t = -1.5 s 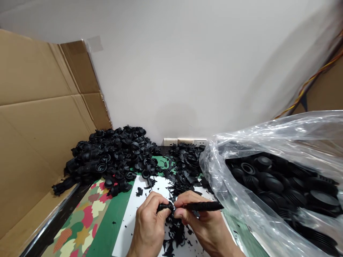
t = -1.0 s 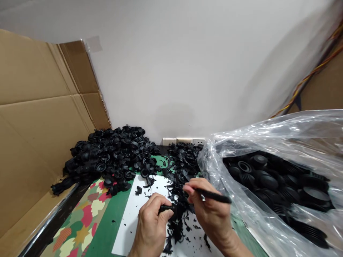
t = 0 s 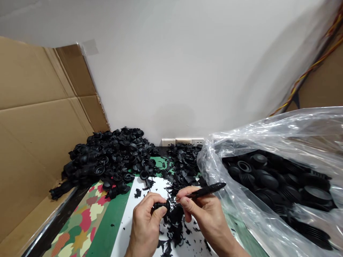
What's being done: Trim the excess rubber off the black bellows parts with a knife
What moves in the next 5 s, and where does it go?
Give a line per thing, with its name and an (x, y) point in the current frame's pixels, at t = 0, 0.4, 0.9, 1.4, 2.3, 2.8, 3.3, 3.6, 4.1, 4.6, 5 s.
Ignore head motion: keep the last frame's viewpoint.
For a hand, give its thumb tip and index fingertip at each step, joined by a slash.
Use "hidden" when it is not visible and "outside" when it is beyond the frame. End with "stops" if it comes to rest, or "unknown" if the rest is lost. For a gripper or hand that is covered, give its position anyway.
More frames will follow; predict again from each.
black-handled trimming knife: (203, 192) (200, 197) (196, 202) (211, 183) (202, 196) (200, 198) (216, 182) (210, 187) (204, 195) (200, 195) (196, 216)
left hand: (164, 205)/(168, 205) (165, 207)/(169, 208) (166, 208)/(170, 212) (168, 209)/(169, 205) (167, 203)/(168, 203) (166, 205)/(167, 205) (171, 206)/(170, 205) (170, 203)/(168, 203) (171, 203)/(168, 202) (171, 205)/(168, 201) (176, 210)/(172, 209)
right hand: (180, 195)/(178, 198) (175, 201)/(174, 202) (172, 207)/(171, 209) (191, 181)/(189, 187) (175, 199)/(175, 199) (173, 200)/(173, 202) (193, 178)/(191, 180) (191, 184)/(184, 186) (179, 199)/(178, 196) (175, 198)/(174, 198) (176, 206)/(170, 210)

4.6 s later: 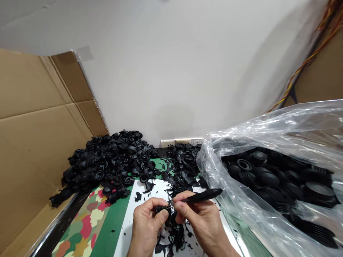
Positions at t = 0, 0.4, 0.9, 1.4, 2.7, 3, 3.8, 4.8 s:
black-handled trimming knife: (199, 197) (196, 220) (209, 190) (205, 195) (197, 201) (197, 199) (196, 200) (198, 198)
left hand: (171, 208)/(168, 204) (176, 214)/(172, 213) (171, 210)/(171, 206) (171, 210)/(170, 207) (165, 212)/(169, 213) (165, 213)/(170, 213) (166, 213)/(171, 214) (168, 213)/(172, 214)
right hand: (174, 201)/(174, 201) (175, 209)/(169, 214) (186, 191)/(183, 192) (181, 200)/(179, 199) (175, 206)/(173, 207) stops

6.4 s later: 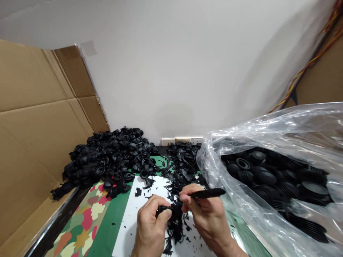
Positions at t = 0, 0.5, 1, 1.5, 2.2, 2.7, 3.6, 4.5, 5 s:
black-handled trimming knife: (204, 194) (198, 192) (196, 193) (206, 187) (201, 185) (197, 194) (193, 197) (200, 189) (196, 194)
right hand: (183, 196)/(182, 201) (177, 198)/(177, 199) (174, 198)/(174, 201) (188, 189)/(186, 193) (183, 190)/(181, 196) (177, 199)/(175, 202) (174, 202)/(174, 209) (180, 194)/(178, 197) (175, 199)/(175, 202)

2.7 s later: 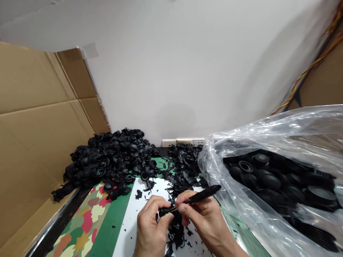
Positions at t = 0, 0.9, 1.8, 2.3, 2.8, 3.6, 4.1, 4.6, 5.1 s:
black-handled trimming knife: (198, 197) (194, 201) (202, 192) (198, 197) (195, 217) (202, 194) (200, 201) (216, 187) (201, 187)
left hand: (168, 212)/(172, 208) (171, 213)/(175, 215) (168, 211)/(171, 207) (168, 213)/(172, 209) (174, 213)/(176, 216) (170, 212)/(172, 209) (171, 212)/(173, 212) (171, 214)/(173, 212) (169, 212)/(170, 207)
right hand: (178, 202)/(177, 205) (176, 206)/(175, 213) (181, 198)/(180, 201) (176, 203)/(176, 205) (177, 211)/(173, 219) (181, 199)/(180, 203) (178, 204)/(178, 210) (190, 191)/(189, 195) (185, 192)/(184, 199)

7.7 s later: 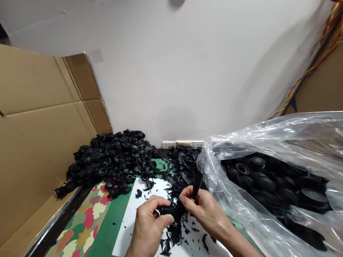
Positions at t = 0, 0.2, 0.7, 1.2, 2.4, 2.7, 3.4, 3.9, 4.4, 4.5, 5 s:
black-handled trimming knife: (197, 186) (193, 189) (188, 194) (188, 192) (185, 211) (186, 208) (168, 233) (195, 195) (193, 207) (194, 215) (178, 238)
black rubber bellows part: (167, 210) (167, 210) (167, 211) (167, 209) (163, 213) (161, 215) (163, 218) (162, 212) (162, 212) (161, 212) (162, 216)
left hand: (170, 216)/(172, 206) (170, 217)/(171, 205) (169, 218)/(171, 206) (168, 216)/(168, 202) (165, 216)/(169, 213) (165, 217)/(167, 215) (162, 215)/(170, 220) (164, 215)/(166, 208) (162, 215)/(165, 210) (162, 216)/(166, 211) (158, 217)/(168, 217)
right hand: (183, 196)/(184, 204) (179, 197)/(184, 209) (170, 207)/(175, 215) (171, 204)/(176, 212) (172, 209)/(169, 217) (171, 210)/(171, 217) (177, 219)/(170, 222) (178, 196)/(182, 207) (170, 206)/(171, 214) (170, 208)/(167, 217) (176, 214)/(171, 224)

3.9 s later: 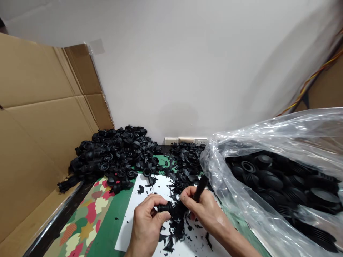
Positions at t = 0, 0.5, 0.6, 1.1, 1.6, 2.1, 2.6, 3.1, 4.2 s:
black-handled trimming knife: (199, 191) (197, 204) (198, 212) (181, 234) (186, 208) (200, 193) (195, 199) (196, 199) (196, 195)
left hand: (167, 211)/(169, 205) (165, 211)/(168, 206) (165, 212)/(169, 207) (161, 213)/(171, 213) (166, 213)/(170, 211) (167, 212)/(167, 203) (172, 210)/(168, 197) stops
right hand: (181, 192)/(186, 203) (173, 202)/(174, 210) (173, 205)/(170, 213) (179, 210)/(174, 220) (186, 199)/(182, 204) (175, 195)/(181, 206) (172, 201)/(177, 210) (173, 200)/(178, 209) (173, 198)/(177, 208)

